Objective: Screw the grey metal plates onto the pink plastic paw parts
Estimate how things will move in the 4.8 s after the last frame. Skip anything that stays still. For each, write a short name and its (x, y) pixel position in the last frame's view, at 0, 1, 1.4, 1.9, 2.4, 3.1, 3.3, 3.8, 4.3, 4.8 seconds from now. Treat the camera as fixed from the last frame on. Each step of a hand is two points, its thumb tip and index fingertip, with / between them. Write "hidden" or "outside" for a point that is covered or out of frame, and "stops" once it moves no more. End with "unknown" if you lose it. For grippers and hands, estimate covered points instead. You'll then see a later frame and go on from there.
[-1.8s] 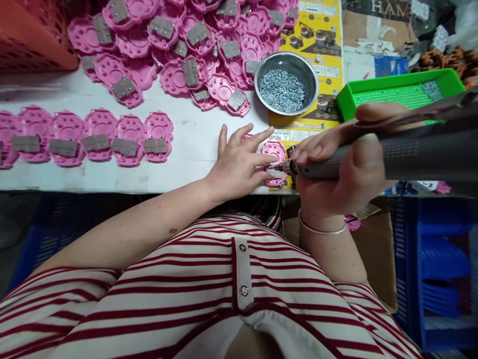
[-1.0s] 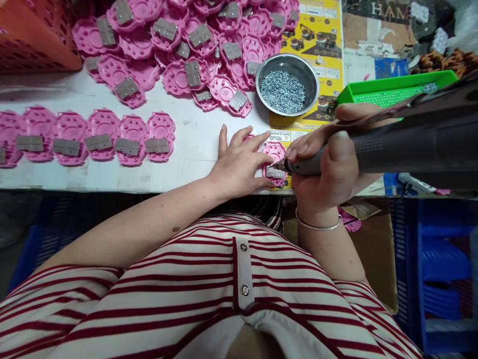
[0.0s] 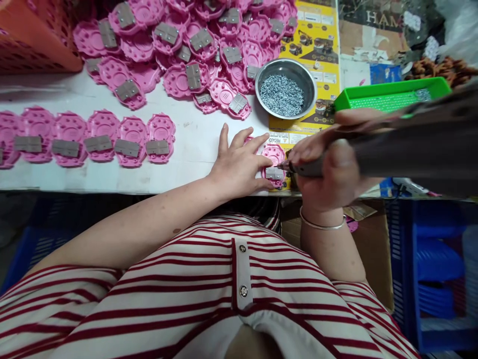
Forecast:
grey electric screwdriver: (394, 144) (429, 144) (436, 187) (410, 191) (390, 186) (386, 180) (385, 181) (373, 160) (363, 151) (358, 132)
pink paw part with grey plate: hidden hidden hidden (243, 157) (243, 157) (244, 158) (244, 158) (253, 165) stops
left hand: (274, 182)/(273, 167) (280, 183)/(277, 164) (286, 175)/(289, 169) (254, 180)/(254, 155) (244, 159)/(246, 156) (246, 168)/(244, 161) (244, 167)/(244, 160) (256, 174)/(254, 167) stops

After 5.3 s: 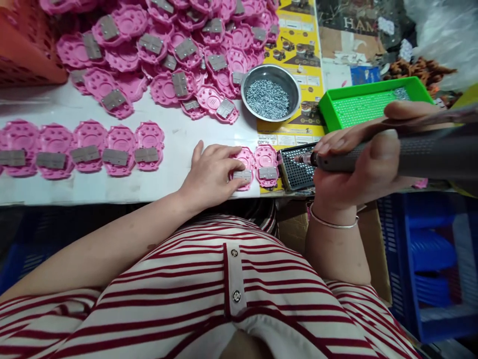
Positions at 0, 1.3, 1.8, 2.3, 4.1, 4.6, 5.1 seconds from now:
grey electric screwdriver: (403, 155) (351, 198) (331, 184) (323, 165) hidden (339, 164) (403, 149)
left hand: (247, 177)/(244, 173) (253, 188)/(255, 171) (252, 188)/(249, 178) (245, 186)/(246, 167) (248, 185)/(247, 169) stops
right hand: (379, 131)/(388, 105) (361, 182)/(353, 154) (276, 157)/(312, 91) (286, 171)/(292, 133) unknown

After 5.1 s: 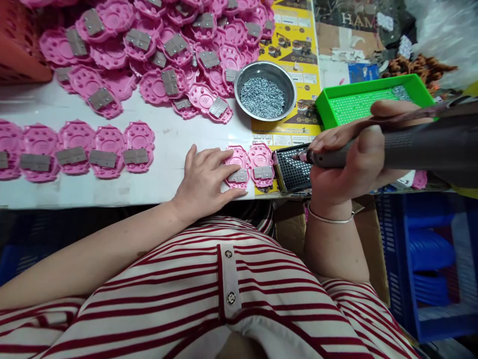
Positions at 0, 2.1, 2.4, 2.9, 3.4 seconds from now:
grey electric screwdriver: (400, 150) (299, 154) (302, 149) (388, 142) (388, 124)
left hand: (244, 189)/(239, 169) (239, 182)/(240, 166) (238, 180)/(239, 167) (242, 188)/(239, 168) unknown
right hand: (361, 128)/(373, 104) (244, 165)/(248, 130) (237, 164)/(237, 143) (371, 114)/(373, 94) (346, 114)/(351, 95)

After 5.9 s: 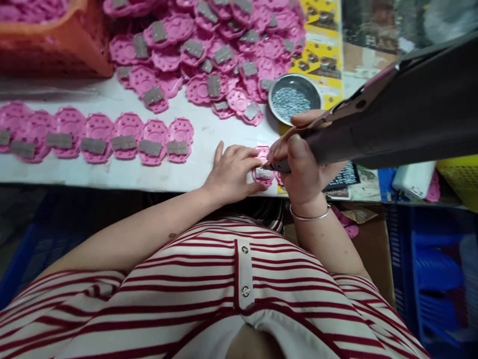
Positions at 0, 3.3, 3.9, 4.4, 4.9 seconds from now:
grey electric screwdriver: (370, 128) (384, 177) (469, 181) (436, 165) (431, 153)
pink paw part with grey plate: (179, 141) (194, 134) (279, 155) stops
pink paw part with grey plate: (153, 143) (166, 131) (260, 147) (264, 146) (263, 144)
left hand: (263, 183)/(262, 166) (210, 164)/(210, 143) (275, 180)/(280, 158) stops
right hand: (283, 143)/(288, 119) (394, 160)/(388, 152) (407, 154)/(419, 138) (375, 139)/(374, 127) (368, 145)/(380, 127)

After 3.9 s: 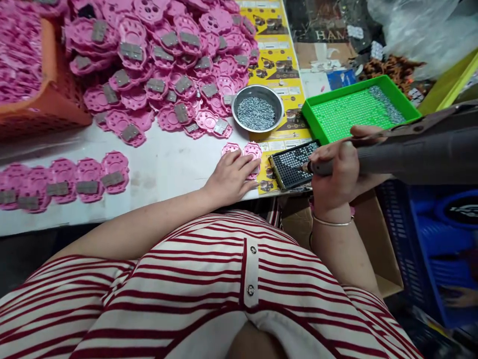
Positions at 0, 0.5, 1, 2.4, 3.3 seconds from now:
grey electric screwdriver: (392, 160) (375, 147) (363, 140) (331, 146) (327, 143)
left hand: (257, 181)/(258, 160) (256, 180)/(254, 160) (257, 182)/(255, 159) (253, 169)/(255, 167) (254, 167)/(256, 157)
right hand: (344, 144)/(352, 128) (323, 133)/(324, 121) (314, 141)/(324, 122) (295, 152)/(305, 124) (297, 146)/(306, 117)

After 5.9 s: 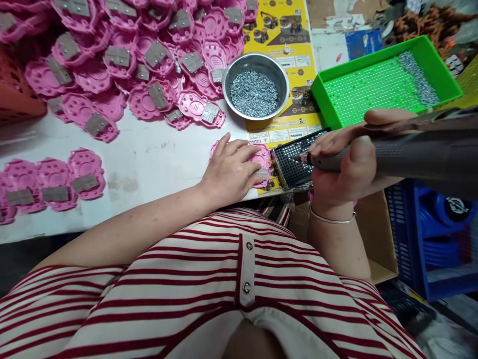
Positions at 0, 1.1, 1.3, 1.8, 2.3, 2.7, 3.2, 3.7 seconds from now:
grey electric screwdriver: (400, 156) (401, 147) (401, 146) (380, 192) (362, 177) (369, 200) (378, 214) (367, 211)
left hand: (261, 176)/(259, 169) (261, 177)/(258, 166) (263, 189)/(259, 163) (260, 183)/(255, 165) (258, 181)/(255, 167) (265, 182)/(265, 176) (266, 183)/(262, 181) (264, 182)/(261, 181)
right hand: (349, 142)/(372, 112) (341, 138)/(353, 116) (340, 138)/(353, 113) (322, 186)/(342, 148) (290, 172)/(303, 137) (363, 197)/(354, 182) unknown

